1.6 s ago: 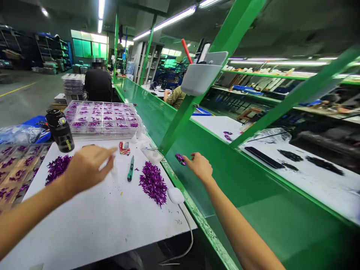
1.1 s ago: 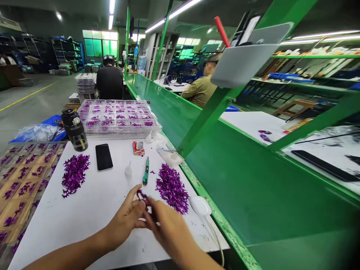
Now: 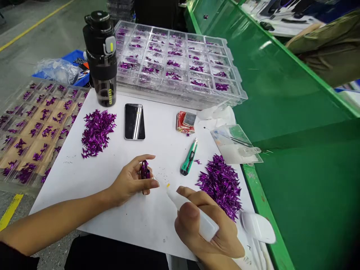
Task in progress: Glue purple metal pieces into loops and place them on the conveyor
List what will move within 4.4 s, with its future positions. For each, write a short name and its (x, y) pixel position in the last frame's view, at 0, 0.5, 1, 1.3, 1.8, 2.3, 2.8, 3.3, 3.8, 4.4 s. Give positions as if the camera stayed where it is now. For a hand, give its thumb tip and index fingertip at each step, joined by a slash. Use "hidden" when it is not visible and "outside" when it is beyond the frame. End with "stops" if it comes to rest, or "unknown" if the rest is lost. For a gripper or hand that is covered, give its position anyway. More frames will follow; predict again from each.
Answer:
purple metal loop-shaped shell: (145, 173) (143, 172) (145, 172) (155, 191) (153, 194) (146, 182) (142, 181) (144, 181) (145, 198) (128, 265)
small white glue bottle: (194, 215) (193, 209) (205, 171) (160, 151) stops
left hand: (163, 182)/(154, 158) (162, 180)/(153, 157) (160, 178)/(153, 158) (166, 187)/(156, 170) (157, 176)/(155, 167) (148, 163)/(149, 161) (146, 160)/(145, 162) (147, 163)/(146, 161) (149, 185)/(143, 156) outside
right hand: (177, 198)/(188, 218) (180, 191)/(181, 209) (196, 155)/(191, 154) (161, 154)/(164, 144) (206, 163)/(199, 162) (155, 170)/(149, 167) (152, 175)/(141, 167) (140, 171)/(141, 163) (142, 182)/(144, 172) (137, 256)/(134, 238)

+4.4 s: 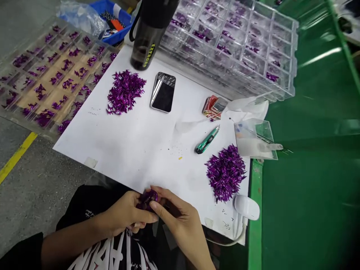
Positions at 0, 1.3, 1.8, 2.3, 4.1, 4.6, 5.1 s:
purple metal loop-shaped shell: (147, 200) (142, 197) (153, 217) (180, 150) (168, 134) (172, 142) (172, 152)
small white glue bottle: (183, 127) (183, 127) (183, 127) (183, 127) hidden (191, 128) (191, 125)
left hand: (161, 221)/(147, 214) (159, 218)/(145, 207) (177, 253)/(166, 203) (219, 150)/(187, 138) (193, 143)/(176, 128) (191, 148)/(179, 138) (182, 164)/(181, 156)
right hand: (150, 198)/(147, 188) (144, 158)/(144, 179) unknown

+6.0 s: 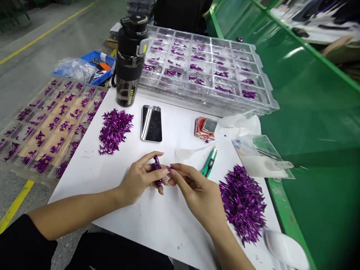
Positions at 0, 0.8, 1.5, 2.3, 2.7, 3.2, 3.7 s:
purple metal loop-shaped shell: (158, 171) (160, 172) (164, 182) (166, 190) (166, 190) (165, 186) (164, 186)
thin metal needle: hidden hidden hidden (244, 186) (190, 185) (188, 181) (299, 196)
left hand: (171, 169)/(163, 154) (167, 178)/(167, 164) (178, 191)/(166, 156) (160, 193)/(168, 189) (162, 192)/(170, 187) (171, 194)/(168, 186) (170, 194)/(169, 187)
right hand: (171, 171)/(169, 167) (165, 177)/(162, 169) (174, 185)/(169, 168) (262, 184)/(269, 171) (197, 181)/(209, 174) (198, 180)/(214, 174) outside

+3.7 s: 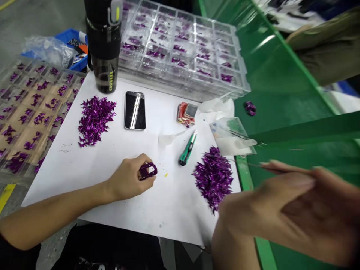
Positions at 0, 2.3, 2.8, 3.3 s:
purple metal loop-shaped shell: (147, 171) (157, 176) (158, 178) (162, 182)
left hand: (153, 178)/(151, 172) (166, 179)/(159, 159) (167, 182)/(159, 161) (164, 189)/(157, 164)

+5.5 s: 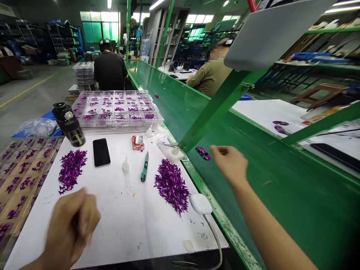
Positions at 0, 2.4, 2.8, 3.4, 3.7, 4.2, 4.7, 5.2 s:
purple metal loop-shaped shell: (203, 153) (132, 195) (132, 194) (129, 195) (130, 196) (131, 196) (128, 196) (127, 196)
small white glue bottle: (125, 167) hidden (152, 188) (127, 169) stops
small purple metal piece: hidden hidden hidden hidden hidden (160, 172) (120, 178) (108, 180)
left hand: (86, 191)/(84, 232) (116, 187)/(114, 178) (116, 186)/(113, 177) (116, 186)/(115, 179) (117, 188)/(117, 179) (117, 187)/(115, 177) (107, 177)/(114, 177) (106, 177)/(112, 178)

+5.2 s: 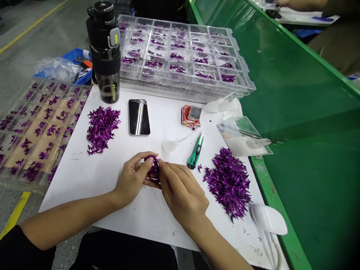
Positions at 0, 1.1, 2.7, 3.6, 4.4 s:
purple metal loop-shaped shell: (153, 170) (153, 168) (162, 176) (148, 256) (138, 246)
left hand: (156, 156)/(158, 157) (157, 159)/(159, 150) (171, 182)/(170, 160) outside outside/(146, 267)
right hand: (161, 170)/(155, 160) (147, 174)/(153, 160) (250, 236)/(227, 234) (154, 231)/(153, 242) (131, 192)/(138, 216)

